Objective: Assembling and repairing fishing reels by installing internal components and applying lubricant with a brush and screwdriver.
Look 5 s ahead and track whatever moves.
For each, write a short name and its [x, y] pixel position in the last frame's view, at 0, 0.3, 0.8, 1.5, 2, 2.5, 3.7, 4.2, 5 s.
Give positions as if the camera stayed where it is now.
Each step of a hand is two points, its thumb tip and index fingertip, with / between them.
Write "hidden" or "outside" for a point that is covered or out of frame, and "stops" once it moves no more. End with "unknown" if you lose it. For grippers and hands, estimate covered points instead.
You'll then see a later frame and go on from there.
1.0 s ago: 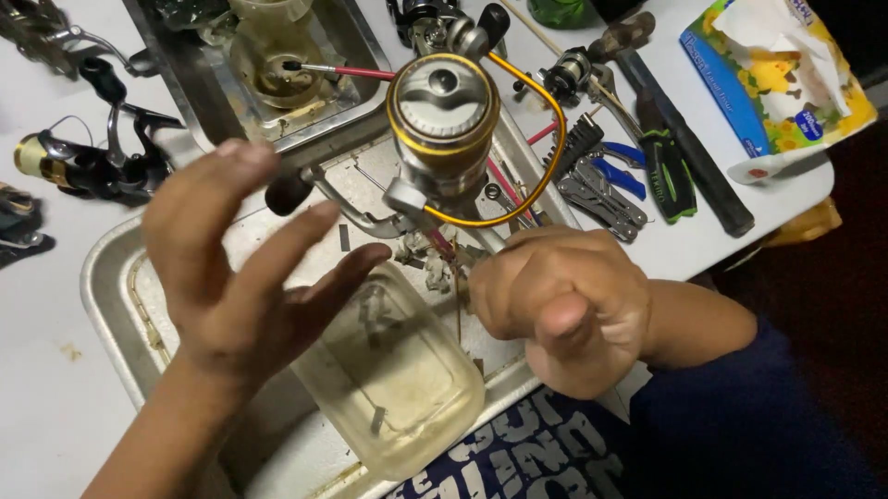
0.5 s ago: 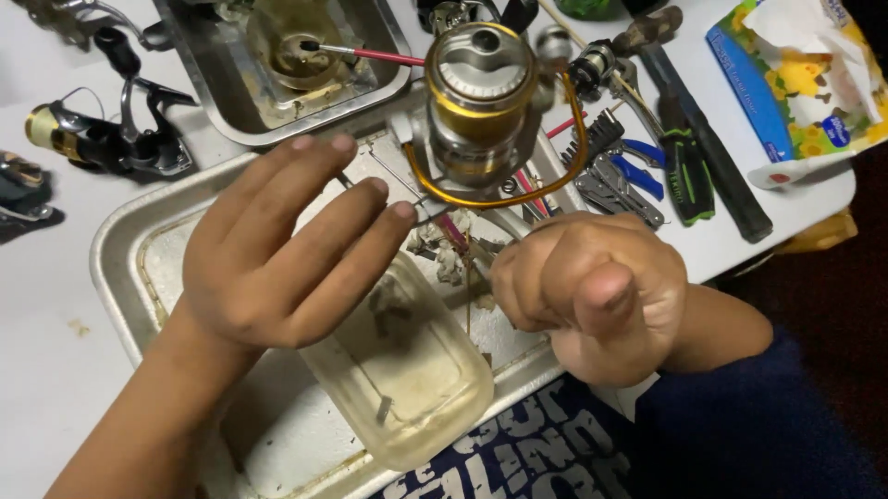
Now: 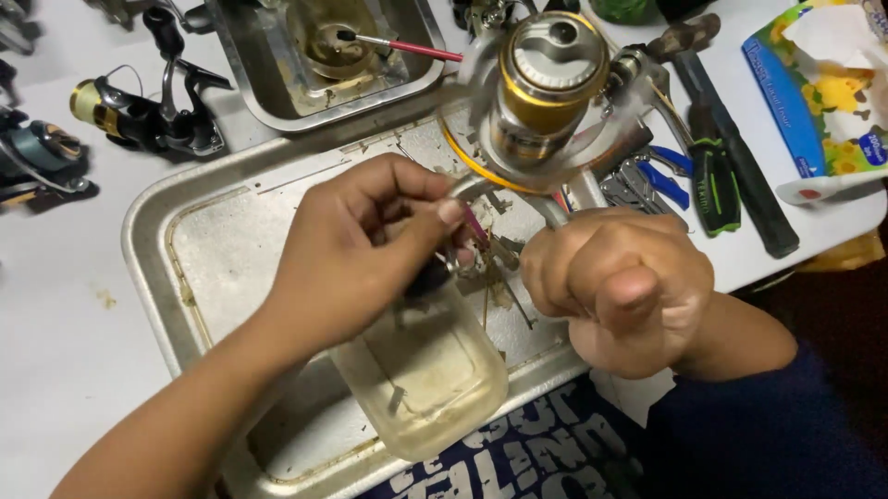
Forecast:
silver and gold spinning reel: [530, 136] [517, 165] [479, 160] [469, 154] [496, 139] [524, 117] [546, 130] [424, 197] [364, 167]
left hand: [458, 215]/[460, 206] [433, 207]/[460, 214] [386, 217]/[380, 180] [428, 263]/[399, 293] [461, 268]/[444, 267] [459, 240]/[443, 242] [403, 234]/[388, 213] [436, 230]/[443, 153] [396, 177]/[366, 135]
right hand: [627, 276]/[587, 310] [596, 342]/[570, 334] [601, 215]/[595, 270] [606, 243]/[609, 285] [649, 242]/[636, 276] [660, 214]/[641, 260] [711, 245]/[680, 286] [570, 136]/[577, 214] [485, 101]/[493, 171]

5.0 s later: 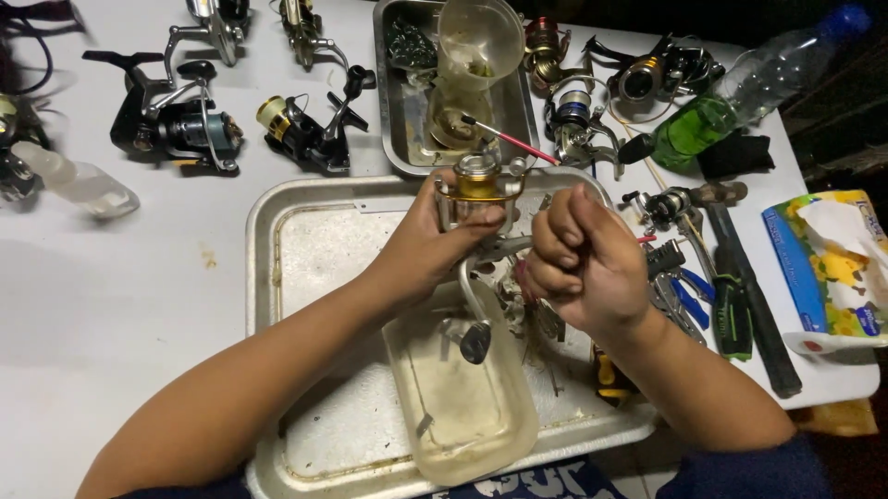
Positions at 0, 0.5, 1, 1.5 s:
silver and gold spinning reel: [479, 211] [208, 164] [133, 290] [154, 288]
left hand: [504, 223]/[480, 190] [222, 151]/[213, 122] [153, 273]/[151, 266] [175, 272]/[168, 275]
right hand: [585, 189]/[579, 238] [638, 236]/[640, 189] [643, 252]/[650, 214] [609, 254]/[612, 210]

